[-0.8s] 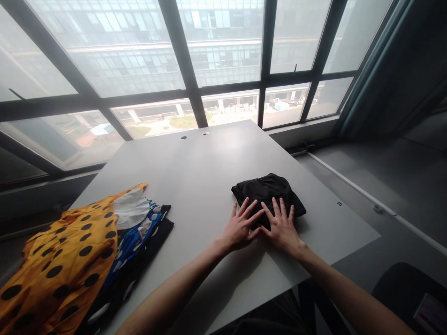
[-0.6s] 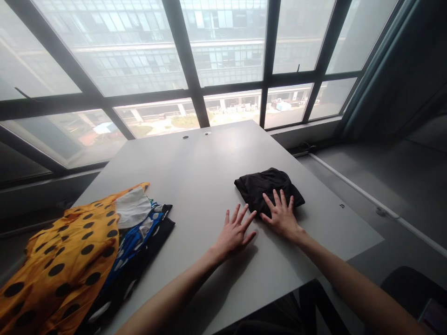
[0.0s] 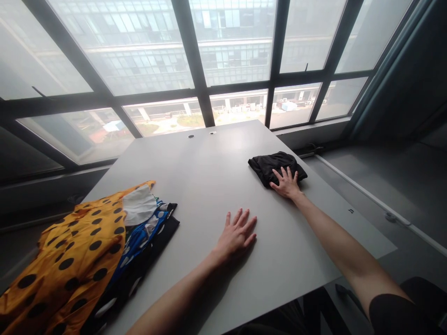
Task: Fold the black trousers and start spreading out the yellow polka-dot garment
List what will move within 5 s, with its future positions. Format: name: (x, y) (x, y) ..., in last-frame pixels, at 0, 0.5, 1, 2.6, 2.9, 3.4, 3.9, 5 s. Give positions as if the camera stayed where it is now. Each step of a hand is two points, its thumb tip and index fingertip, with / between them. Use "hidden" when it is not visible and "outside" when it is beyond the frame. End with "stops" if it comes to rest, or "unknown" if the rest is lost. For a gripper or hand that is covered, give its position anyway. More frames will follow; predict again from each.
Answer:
yellow polka-dot dress: (78, 253) (78, 253) (78, 253) (33, 267) outside outside (102, 279) (141, 254)
left hand: (255, 235)/(256, 218) (256, 235)/(257, 219) (235, 219)/(238, 206) (109, 230)/(103, 223) (38, 228)/(60, 228) (141, 222)/(147, 237) (184, 221)/(195, 225) (215, 235)/(209, 208)
right hand: (271, 182)/(274, 169) (262, 187)/(264, 177) (238, 214)/(233, 204) (140, 266)/(130, 249) (137, 261)/(133, 250) unknown

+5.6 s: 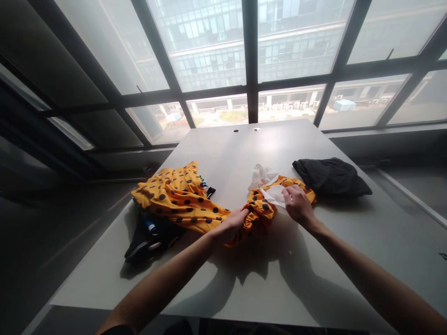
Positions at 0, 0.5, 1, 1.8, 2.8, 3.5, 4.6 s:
yellow polka-dot dress: (217, 218) (229, 226) (220, 215) (219, 200) (208, 181) (234, 178) (241, 210)
left hand: (253, 210)/(259, 214) (272, 213)/(275, 204) (243, 182)/(248, 172) (248, 161)/(247, 165) (210, 201)/(212, 200) (229, 146)/(234, 152) (229, 255)/(223, 264)
right hand: (283, 190)/(282, 196) (278, 201)/(271, 200) (257, 174)/(258, 167) (273, 157)/(271, 153) (239, 203)/(239, 207) (236, 181)/(234, 183) (255, 268)/(245, 255)

